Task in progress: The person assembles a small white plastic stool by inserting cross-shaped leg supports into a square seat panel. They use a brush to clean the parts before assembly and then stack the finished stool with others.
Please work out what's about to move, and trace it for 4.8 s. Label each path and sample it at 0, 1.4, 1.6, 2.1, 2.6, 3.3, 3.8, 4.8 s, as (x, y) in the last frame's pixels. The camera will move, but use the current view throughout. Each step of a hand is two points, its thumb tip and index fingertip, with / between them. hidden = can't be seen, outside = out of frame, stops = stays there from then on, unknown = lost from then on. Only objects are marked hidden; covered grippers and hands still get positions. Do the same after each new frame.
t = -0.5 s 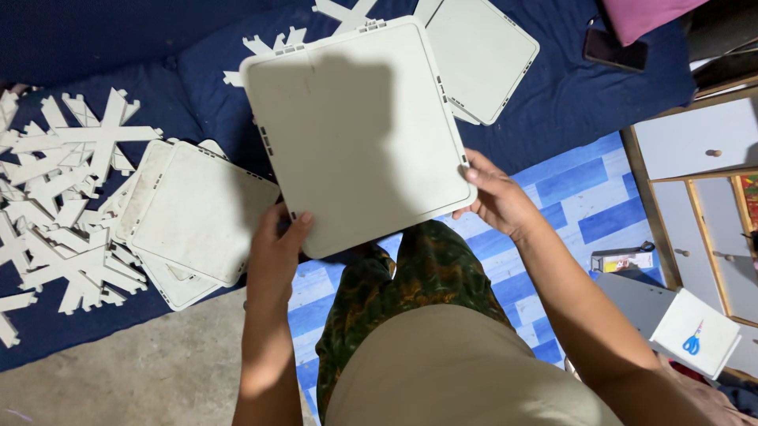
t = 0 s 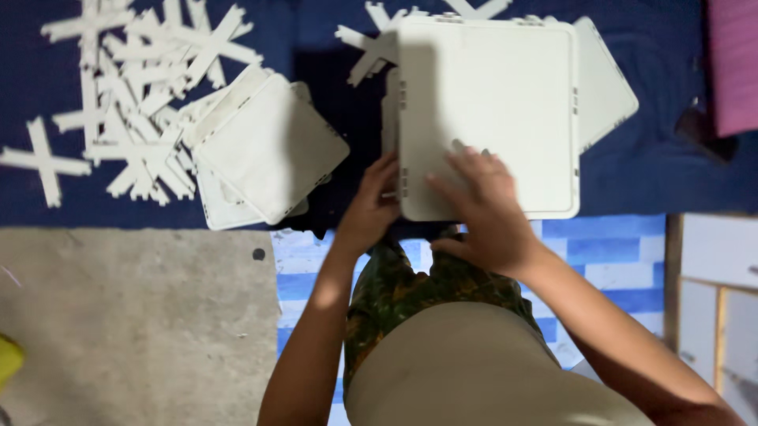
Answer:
white plastic stool assembly with square panel: (486, 118) (460, 113) (457, 112) (458, 114) (464, 119) (457, 121) (450, 127) (459, 121)
left hand: (408, 203)/(404, 162) (407, 179)/(399, 148) (405, 177)/(397, 146) (374, 85)/(382, 70) (386, 87)/(399, 96) (377, 86)/(395, 99) (398, 103)/(404, 89) (387, 101)/(405, 96)
right hand: (442, 246)/(440, 180) (436, 214)/(396, 188) (436, 209)/(395, 187) (387, 50)/(383, 20) (368, 42)/(387, 41) (362, 43)/(377, 43) (340, 133)/(347, 67) (339, 199)/(334, 143)

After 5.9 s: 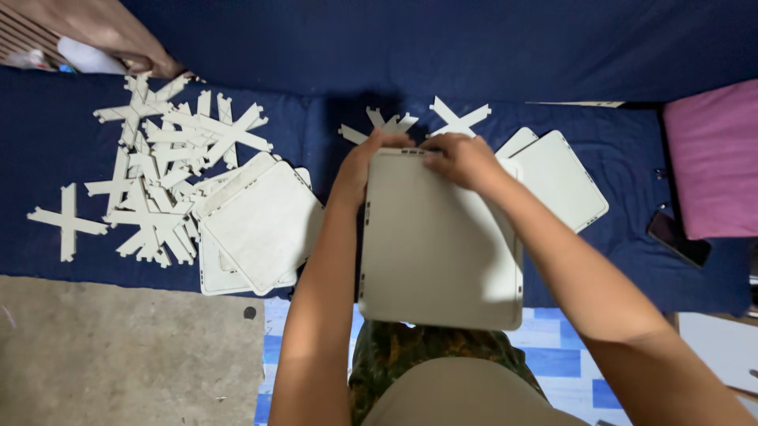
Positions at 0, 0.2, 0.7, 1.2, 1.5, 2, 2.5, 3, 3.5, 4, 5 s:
left hand: (375, 127)/(405, 135) (382, 137)/(402, 143) (387, 147)/(399, 151) (358, 138)/(391, 146) (365, 144)/(390, 153) (370, 154)/(384, 149) (376, 159)/(385, 154) (436, 127)/(433, 130) (470, 136)/(452, 154) (472, 146)/(451, 161) (456, 165)/(458, 158)
right hand: (425, 159)/(424, 145) (425, 159)/(422, 149) (421, 162)/(413, 150) (411, 163)/(413, 153) (408, 158)/(412, 153) (399, 151)/(399, 153) (401, 151)/(404, 157) (469, 169)/(469, 161) (465, 170)/(474, 159) (473, 161)/(477, 154) (468, 156)/(454, 160)

